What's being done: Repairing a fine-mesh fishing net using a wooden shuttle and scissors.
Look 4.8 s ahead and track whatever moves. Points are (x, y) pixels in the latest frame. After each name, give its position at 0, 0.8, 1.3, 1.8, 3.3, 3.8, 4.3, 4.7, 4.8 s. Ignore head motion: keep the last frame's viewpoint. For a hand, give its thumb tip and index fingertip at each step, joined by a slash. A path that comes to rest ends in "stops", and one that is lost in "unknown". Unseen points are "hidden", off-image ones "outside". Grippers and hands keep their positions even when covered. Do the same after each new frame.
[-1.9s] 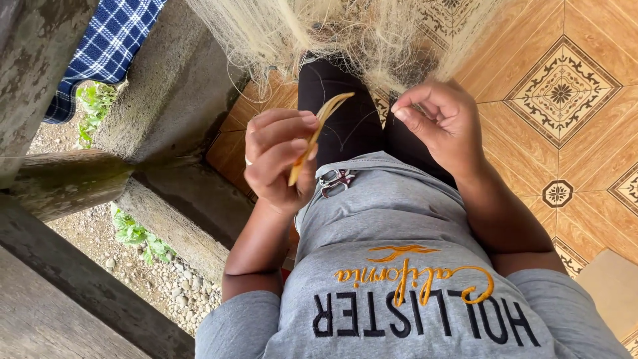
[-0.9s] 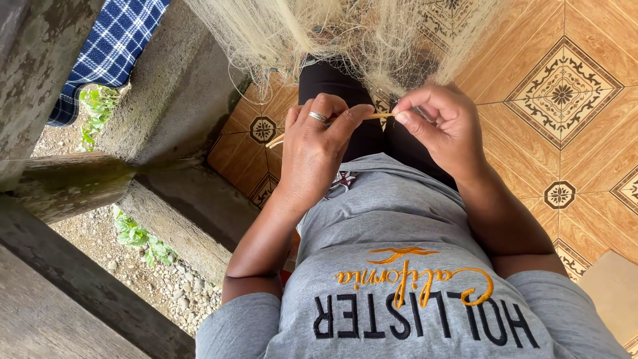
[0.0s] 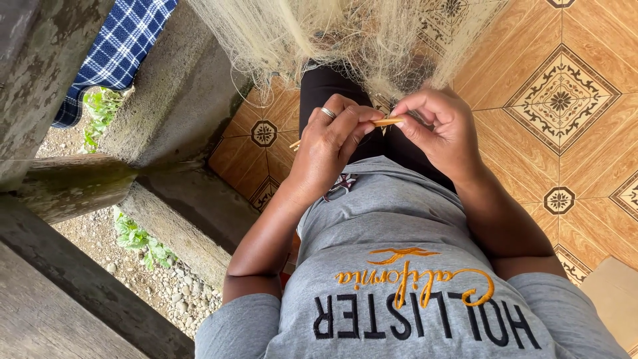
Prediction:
wooden netting shuttle: (347, 127) (399, 195) (337, 149) (346, 161) (329, 120) (341, 146) (343, 139) stops
left hand: (374, 123)/(382, 113) (420, 221)/(425, 232) (332, 152)/(348, 141) (375, 157)/(371, 137) (364, 109)/(370, 107) (364, 146)/(367, 126) (382, 126)/(383, 114) stops

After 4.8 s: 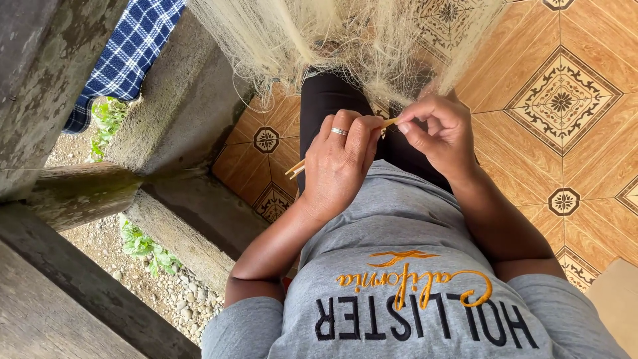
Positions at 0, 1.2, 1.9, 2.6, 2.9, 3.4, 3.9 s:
wooden netting shuttle: (341, 144) (376, 124) (403, 206) (346, 133) (372, 144) (328, 104) (331, 112)
pale fine-mesh fishing net: (344, 41) (345, 39) (333, 43) (335, 45) (336, 45) (333, 44) (330, 46)
left hand: (377, 129)/(378, 121) (396, 147)/(409, 149) (408, 236)/(414, 231) (332, 130)/(327, 124) (368, 134)/(363, 125) (286, 104)/(287, 102) (293, 104)/(295, 102)
right hand: (401, 126)/(403, 122) (381, 143)/(387, 134) (399, 116)/(401, 113) (403, 123)/(403, 119) (397, 125)/(400, 121) (419, 109)/(421, 109) (428, 103)/(432, 103)

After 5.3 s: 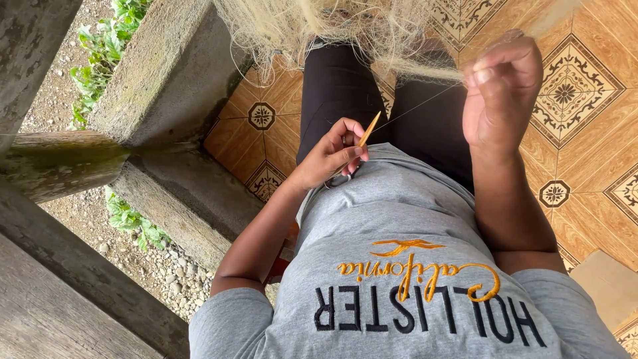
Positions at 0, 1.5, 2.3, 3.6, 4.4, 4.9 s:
wooden netting shuttle: (359, 147) (342, 145) (342, 142) (343, 144) (317, 121) (352, 144)
left hand: (361, 150)/(363, 136) (345, 149)/(344, 133) (347, 143)/(349, 135) (348, 147)/(347, 139) (319, 117)/(326, 104) (379, 152)/(369, 104)
right hand: (477, 72)/(494, 62) (479, 68)/(497, 59) (475, 65)/(490, 57) (474, 67)/(492, 62) (459, 71)/(473, 73) (428, 89)/(432, 86)

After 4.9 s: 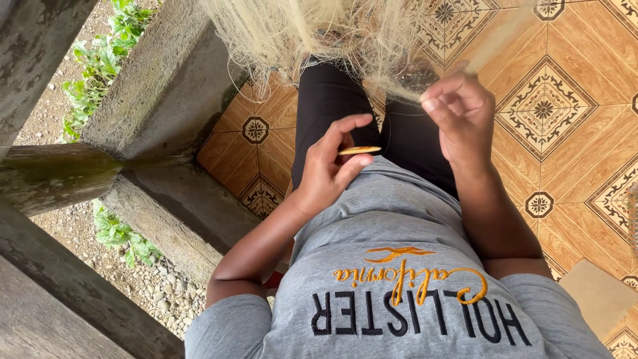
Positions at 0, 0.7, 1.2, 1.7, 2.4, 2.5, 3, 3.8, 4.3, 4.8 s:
wooden netting shuttle: (349, 152) (342, 150) (375, 130) (365, 139) (364, 141) (363, 137) (360, 144) (388, 81) (371, 86) (361, 95)
pale fine-mesh fishing net: (337, 35) (337, 33) (334, 35) (334, 34) (333, 33) (333, 34) (334, 35) (332, 27) (328, 22) (333, 26)
left hand: (376, 159)/(366, 114) (359, 149)/(369, 172) (408, 140)/(404, 118) (393, 127)/(383, 154) (391, 128)/(380, 156) (387, 126)/(381, 154) (379, 126)/(381, 154) (411, 93)/(412, 44) (388, 79)/(394, 87) (368, 78)/(378, 84)
right hand: (421, 100)/(425, 98) (419, 102)/(421, 103) (405, 113)/(407, 109) (413, 121)/(415, 117) (417, 124)/(419, 120) (415, 121)/(417, 118) (414, 123)/(418, 124) (437, 113)/(439, 110) (437, 93)/(434, 90) (435, 90)/(429, 87)

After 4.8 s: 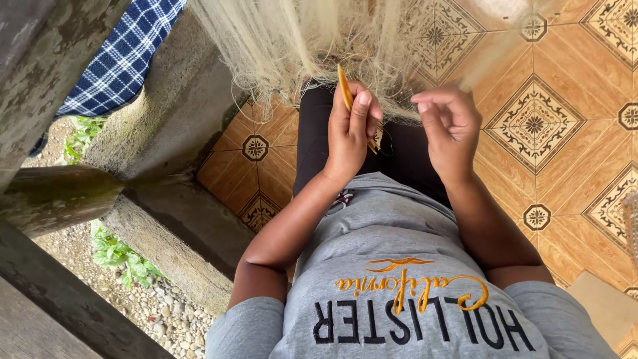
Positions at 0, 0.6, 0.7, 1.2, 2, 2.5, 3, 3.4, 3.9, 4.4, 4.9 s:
wooden netting shuttle: (353, 110) (357, 114) (358, 114) (358, 116) (366, 116) (369, 122) (368, 126) (354, 145) (357, 134) (349, 146) (343, 132)
pale fine-mesh fishing net: (324, 47) (339, 40) (341, 38) (329, 38) (334, 33) (335, 33) (341, 35) (340, 37) (332, 39) (325, 40) (320, 44)
left hand: (358, 93)/(369, 99) (362, 96)/(370, 102) (364, 99)/(372, 102) (362, 98)/(370, 105) (370, 98)/(378, 107) (376, 102)/(387, 111) (373, 109)/(382, 111) (383, 147)/(391, 143) (371, 113)/(394, 123) (353, 123)/(377, 138) (341, 109)/(366, 121)
right hand: (423, 102)/(416, 100) (421, 111)/(411, 107) (423, 110)/(412, 102) (421, 114)/(418, 112) (400, 110)/(418, 101) (400, 105)/(419, 115) (402, 105)/(420, 106) (403, 103)/(424, 105) (401, 106)/(421, 107) (401, 106)/(422, 109) (401, 110)/(420, 104)

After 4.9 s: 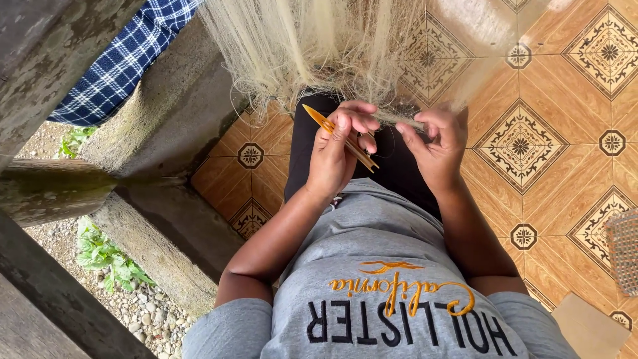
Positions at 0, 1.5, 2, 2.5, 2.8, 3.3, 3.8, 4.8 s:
wooden netting shuttle: (343, 138) (341, 104) (336, 119) (377, 193) (380, 207) (373, 197) (360, 132) (369, 140)
left hand: (342, 115)/(366, 128) (353, 82)/(377, 93) (345, 94)/(370, 107) (393, 196)/(398, 196) (393, 209)/(398, 208) (395, 202)/(399, 205) (386, 115)/(398, 134) (372, 140)/(376, 129)
right hand: (400, 122)/(418, 116) (395, 133)/(409, 117) (399, 131)/(416, 112) (403, 128)/(420, 108) (405, 126)/(420, 109) (404, 126)/(420, 108) (399, 135)/(412, 117) (399, 127)/(412, 112)

